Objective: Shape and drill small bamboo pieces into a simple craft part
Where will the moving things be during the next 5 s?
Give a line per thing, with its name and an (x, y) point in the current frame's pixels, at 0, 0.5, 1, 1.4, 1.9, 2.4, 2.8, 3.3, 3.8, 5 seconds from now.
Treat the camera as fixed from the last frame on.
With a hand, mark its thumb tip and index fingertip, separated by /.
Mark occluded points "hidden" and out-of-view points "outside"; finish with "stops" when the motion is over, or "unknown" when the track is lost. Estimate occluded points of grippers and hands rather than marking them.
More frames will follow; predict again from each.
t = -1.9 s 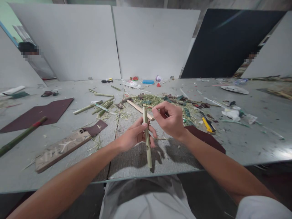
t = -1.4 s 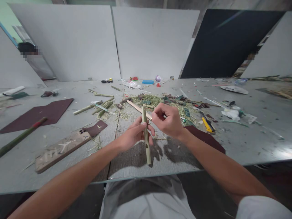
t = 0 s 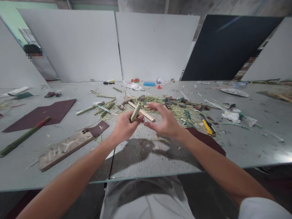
short pale green bamboo tube: (134, 116) (134, 118) (132, 117) (141, 134) (141, 133) (141, 133) (142, 133) (141, 133) (131, 123) (131, 117)
thin pink string: (146, 119) (144, 121) (145, 117) (151, 113) (153, 112) (152, 113) (152, 114) (152, 114) (145, 118) (147, 120)
left hand: (142, 116)/(141, 121) (144, 117)/(142, 124) (143, 115)/(139, 120) (145, 117)/(147, 130) (145, 118)/(148, 129) (145, 117)/(148, 128) (146, 118)/(149, 128) (146, 118)/(148, 128) (147, 118)/(144, 118) (146, 121)/(143, 117)
right hand: (145, 124)/(146, 105) (142, 123)/(141, 124) (145, 116)/(146, 118) (155, 114)/(154, 117) (156, 114)/(156, 118) (155, 115)/(156, 119) (155, 115)/(157, 119) (155, 114)/(156, 119) (144, 117)/(147, 122) (146, 114)/(147, 126)

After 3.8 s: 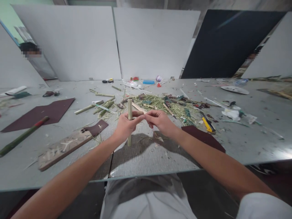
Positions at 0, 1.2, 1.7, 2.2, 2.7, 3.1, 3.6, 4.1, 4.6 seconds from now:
short pale green bamboo tube: (130, 122) (130, 116) (129, 116) (130, 117) (129, 117) (128, 116) (128, 116) (128, 116) (130, 118)
thin pink string: (145, 117) (146, 119) (145, 119) (144, 119) (143, 118) (143, 118) (145, 118) (152, 127) (153, 127)
left hand: (146, 117)/(143, 116) (145, 120)/(143, 115) (145, 119)/(142, 115) (143, 118)/(143, 113) (143, 118)/(141, 111) (144, 117)/(140, 110) (144, 118)/(141, 111) (144, 117)/(141, 111) (139, 113)/(141, 107)

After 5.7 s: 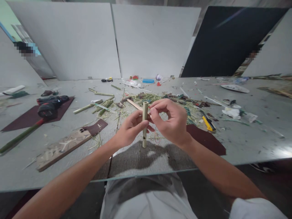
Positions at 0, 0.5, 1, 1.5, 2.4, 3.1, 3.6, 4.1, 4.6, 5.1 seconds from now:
short pale green bamboo tube: (145, 124) (145, 124) (146, 117) (147, 122) (145, 127) (145, 128) (146, 128) (146, 128) (145, 126) (144, 124)
thin pink string: (151, 111) (151, 112) (151, 116) hidden hidden hidden hidden hidden (150, 130) (149, 125)
left hand: (149, 122)/(151, 117) (150, 123)/(152, 119) (151, 125)/(150, 120) (152, 128)/(149, 125) (150, 132)/(149, 122) (150, 132)/(150, 122) (150, 132)/(150, 122) (150, 133)/(150, 123) (148, 129)/(149, 121) (148, 127)/(147, 119)
right hand: (153, 110)/(153, 114) (153, 111)/(154, 114) (153, 115)/(154, 119) (151, 127)/(151, 127) (150, 133)/(151, 134) (151, 135)/(153, 139) (151, 135)/(152, 139) (152, 135)/(152, 138) (148, 136)/(152, 123) (149, 129)/(150, 126)

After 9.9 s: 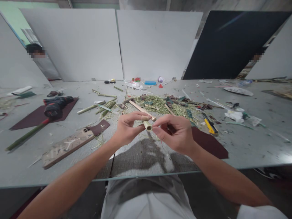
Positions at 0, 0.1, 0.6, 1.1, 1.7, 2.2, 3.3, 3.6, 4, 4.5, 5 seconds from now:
short pale green bamboo tube: (147, 125) (147, 125) (147, 124) (147, 125) (145, 119) (144, 114) (149, 99) (150, 96) (140, 97) (136, 104) (132, 112)
black and red cordless drill: (55, 107) (55, 107) (55, 107) (55, 107) (55, 107) (55, 107) (54, 76) (54, 72) (131, 71) (155, 86) hidden
thin pink string: (153, 127) (153, 127) (153, 127) (153, 127) (154, 122) (155, 111) hidden hidden hidden hidden hidden
left hand: (150, 128)/(150, 120) (150, 128)/(150, 120) (149, 127)/(150, 120) (150, 128)/(151, 121) (149, 125)/(150, 117) (146, 117)/(146, 112) unknown
right hand: (153, 129)/(155, 130) (153, 129)/(155, 130) (154, 129)/(155, 130) (153, 129)/(154, 130) (154, 119)/(155, 120) (155, 112)/(157, 115) (148, 106)/(147, 111) (152, 98)/(148, 102) (141, 103)/(141, 104) (146, 100)/(139, 97) (189, 74)/(175, 72)

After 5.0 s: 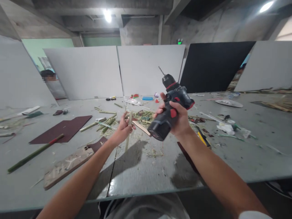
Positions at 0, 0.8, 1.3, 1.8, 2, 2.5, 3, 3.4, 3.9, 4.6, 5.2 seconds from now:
short pale green bamboo tube: (129, 130) (123, 131) (120, 129) (122, 129) (116, 128) (121, 131) (119, 128) stops
black and red cordless drill: (172, 106) (148, 135) (150, 135) (147, 137) (146, 137) (146, 138) (147, 138) (147, 138) stops
left hand: (135, 126)/(131, 113) (123, 120)/(125, 124) (122, 119)/(123, 123) (124, 120)/(125, 124) (117, 116)/(118, 121) (121, 119)/(124, 124) stops
right hand: (169, 102)/(159, 100) (148, 143)/(146, 138) (149, 144)/(147, 138) (147, 145)/(144, 143) (146, 146)/(143, 142) (146, 146)/(142, 143) (147, 147)/(143, 144) (147, 146)/(145, 146) (146, 147)/(145, 147) stops

